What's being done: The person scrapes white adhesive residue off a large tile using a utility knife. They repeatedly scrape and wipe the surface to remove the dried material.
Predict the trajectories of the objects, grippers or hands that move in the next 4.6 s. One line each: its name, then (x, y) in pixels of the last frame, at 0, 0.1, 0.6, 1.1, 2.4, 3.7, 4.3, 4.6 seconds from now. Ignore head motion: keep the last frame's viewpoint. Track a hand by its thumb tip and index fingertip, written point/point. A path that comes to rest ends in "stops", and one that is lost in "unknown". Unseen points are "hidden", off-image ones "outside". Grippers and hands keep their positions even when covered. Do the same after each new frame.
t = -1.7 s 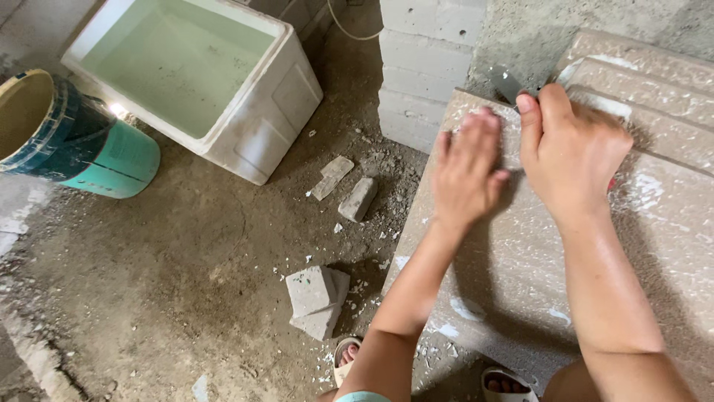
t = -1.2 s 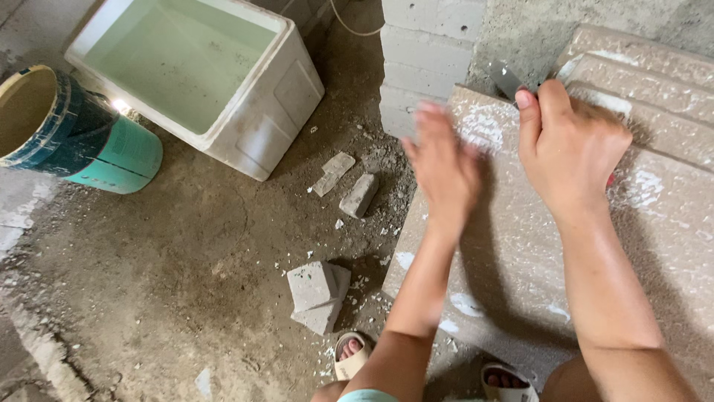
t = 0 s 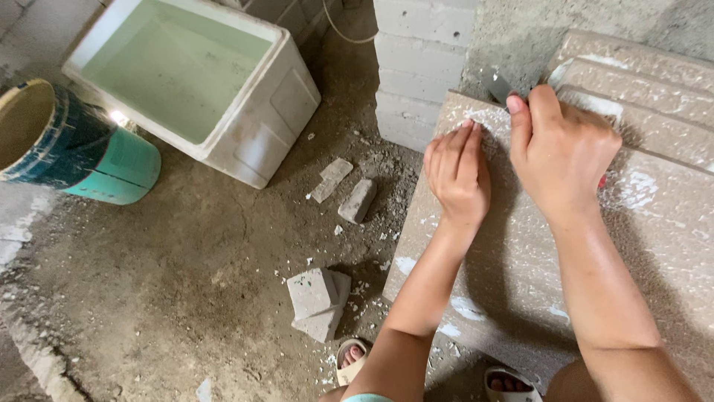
red utility knife: (538, 121) (534, 120) (531, 124) (533, 124) (550, 187) (526, 183) (532, 184) (539, 186)
left hand: (475, 143)/(476, 123) (470, 141)/(470, 117) (370, 140)/(364, 138) (477, 145)/(465, 126) (478, 152)/(467, 135) (468, 146)/(456, 135) stops
right hand: (521, 106)/(539, 126) (522, 111)/(539, 130) (520, 114)/(534, 130) (522, 106)/(538, 128) (502, 160)/(525, 174) (486, 157)/(504, 167) (484, 161)/(508, 175) (489, 164)/(517, 180)

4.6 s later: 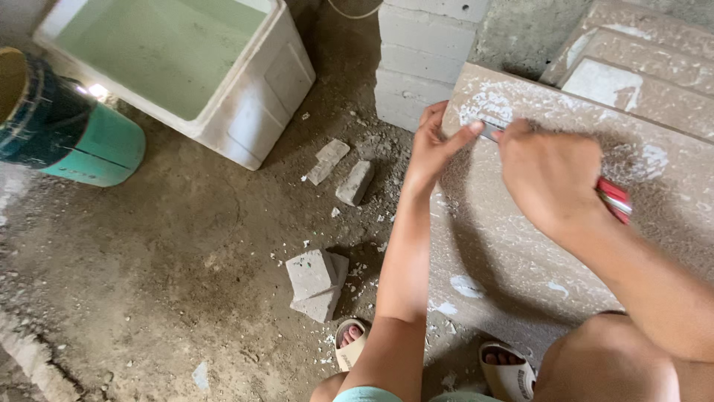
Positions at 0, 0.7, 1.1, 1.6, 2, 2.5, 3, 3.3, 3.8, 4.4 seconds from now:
red utility knife: (556, 165) (577, 169) (578, 176) (581, 178) (584, 169) (593, 169) (542, 153) (551, 148) (569, 101) (564, 109)
left hand: (474, 126)/(468, 113) (498, 131)/(454, 104) (501, 136)/(438, 106) (509, 137)/(439, 112) (499, 126)/(438, 106) (505, 123)/(443, 111) (479, 119)/(450, 115) (480, 118)/(445, 110) (523, 142)/(489, 102) (537, 159)/(494, 117)
right hand: (504, 143)/(532, 160) (521, 143)/(548, 158) (523, 151)/(552, 170) (527, 147)/(553, 166) (537, 141)/(552, 155) (527, 138)/(559, 157) (500, 128)/(524, 141) (494, 120)/(522, 136) (538, 73)/(558, 93) (537, 86)/(559, 107)

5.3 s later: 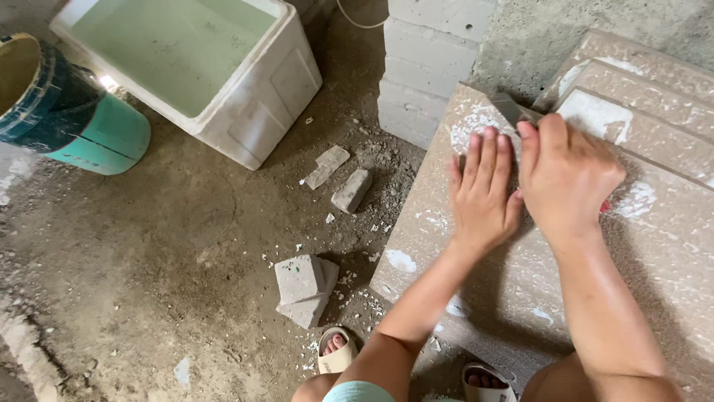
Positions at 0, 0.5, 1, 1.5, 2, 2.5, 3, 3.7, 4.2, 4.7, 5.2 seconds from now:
red utility knife: (547, 147) (561, 139) (563, 139) (558, 139) (556, 140) (550, 138) (547, 139) (541, 141) (539, 143) (557, 178) (590, 204)
left hand: (520, 181)/(497, 132) (536, 177)/(501, 125) (511, 167)/(486, 127) (486, 130)/(480, 128) (432, 112)/(432, 108) (414, 146)/(374, 128) (433, 153)/(404, 123) (466, 145)/(442, 146) (479, 147)/(447, 133) (477, 158)/(459, 153) (433, 129)/(440, 131)
right hand: (531, 134)/(546, 149) (560, 120)/(555, 137) (561, 117)/(551, 135) (554, 120)/(550, 141) (553, 125)/(549, 145) (546, 124)/(549, 151) (543, 124)/(542, 147) (538, 129)/(543, 151) (535, 129)/(546, 151) (527, 159)/(543, 185) (536, 175)/(565, 194)

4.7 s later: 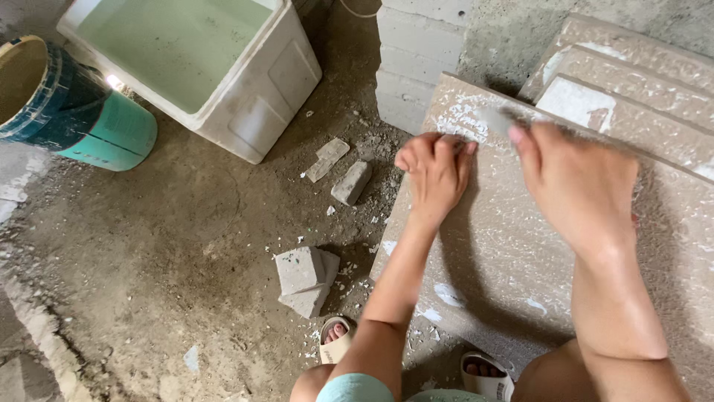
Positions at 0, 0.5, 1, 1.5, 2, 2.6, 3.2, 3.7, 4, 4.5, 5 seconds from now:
red utility knife: (551, 161) (584, 186) (566, 171) (561, 176) (524, 164) (535, 169) (524, 165) (518, 155) (533, 140) stops
left hand: (473, 143)/(455, 139) (428, 116)/(435, 117) (458, 146)/(450, 124) (497, 169)/(494, 142) (478, 157)/(476, 127) (476, 166)/(480, 131) (472, 160)/(471, 131) (458, 148)/(454, 121) (450, 136)/(433, 117) (448, 125)/(444, 117) (374, 140)/(386, 159)
right hand: (520, 142)/(538, 168) (529, 158)/(559, 176) (517, 146)/(543, 165) (511, 150)/(534, 164) (489, 148)/(513, 151) (484, 166)/(520, 164) (481, 146)/(506, 157) (473, 123)/(500, 145) (498, 112)/(523, 133) (501, 118)/(524, 137) (499, 123)/(527, 139)

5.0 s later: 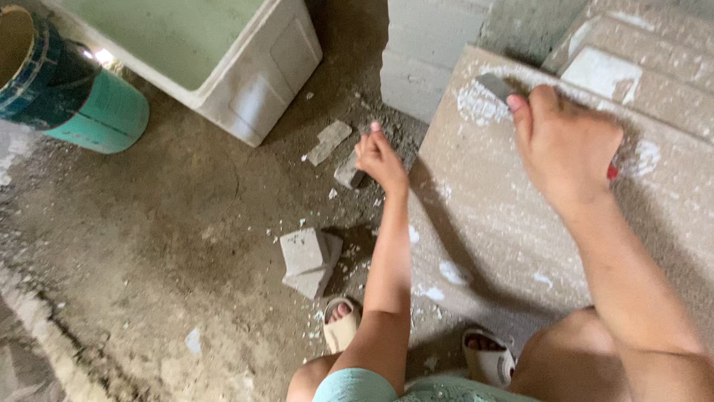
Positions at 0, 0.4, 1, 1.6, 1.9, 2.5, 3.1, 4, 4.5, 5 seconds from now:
red utility knife: (544, 123) (575, 128) (572, 128) (571, 121) (575, 117) (596, 98) (586, 112) (648, 112) hidden hidden
large beige tile with white adhesive patches: (561, 208) (561, 208) (561, 208) (561, 208) (561, 208) (548, 207) (546, 220) (570, 213) (619, 196) (663, 222)
left hand: (377, 125)/(388, 145) (379, 154)/(355, 138) (485, 194)/(453, 160) (466, 194)/(433, 167) (416, 178)/(378, 170) (420, 170)/(414, 161) (388, 186)/(400, 204) (371, 207)/(389, 225) (364, 162)/(387, 176) (368, 60)/(380, 98)
right hand: (512, 101)/(540, 119) (565, 135)/(590, 132) (569, 136)/(590, 135) (569, 130)/(590, 125) (577, 119)/(590, 99) (599, 98)/(601, 115) (571, 110)/(592, 112) (574, 116)/(637, 138) outside outside

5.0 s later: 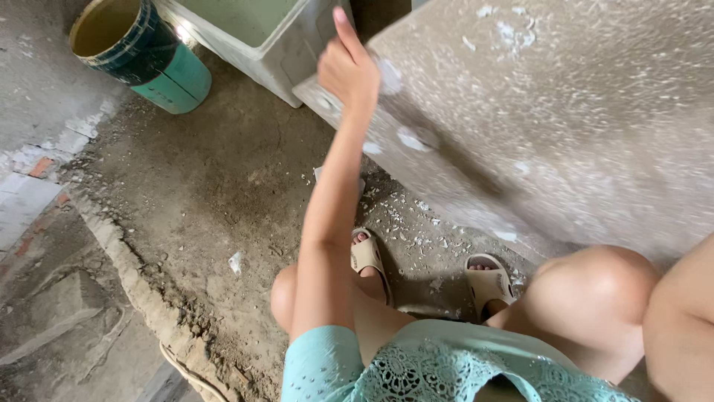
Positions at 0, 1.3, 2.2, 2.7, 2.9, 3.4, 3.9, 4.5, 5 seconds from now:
red utility knife: hidden hidden (557, 159) (491, 160) (474, 177) (476, 174) (474, 167) (493, 169) (481, 176)
large beige tile with white adhesive patches: (547, 117) (552, 178) (557, 178) (527, 159) stops
left hand: (341, 23)/(359, 59) (436, 34)/(432, 58) (474, 54)/(458, 50) (471, 140)/(484, 155) (460, 155)/(471, 158) (443, 167)/(454, 174) (422, 173)/(431, 181) (436, 172)/(447, 180) (432, 172)/(442, 180)

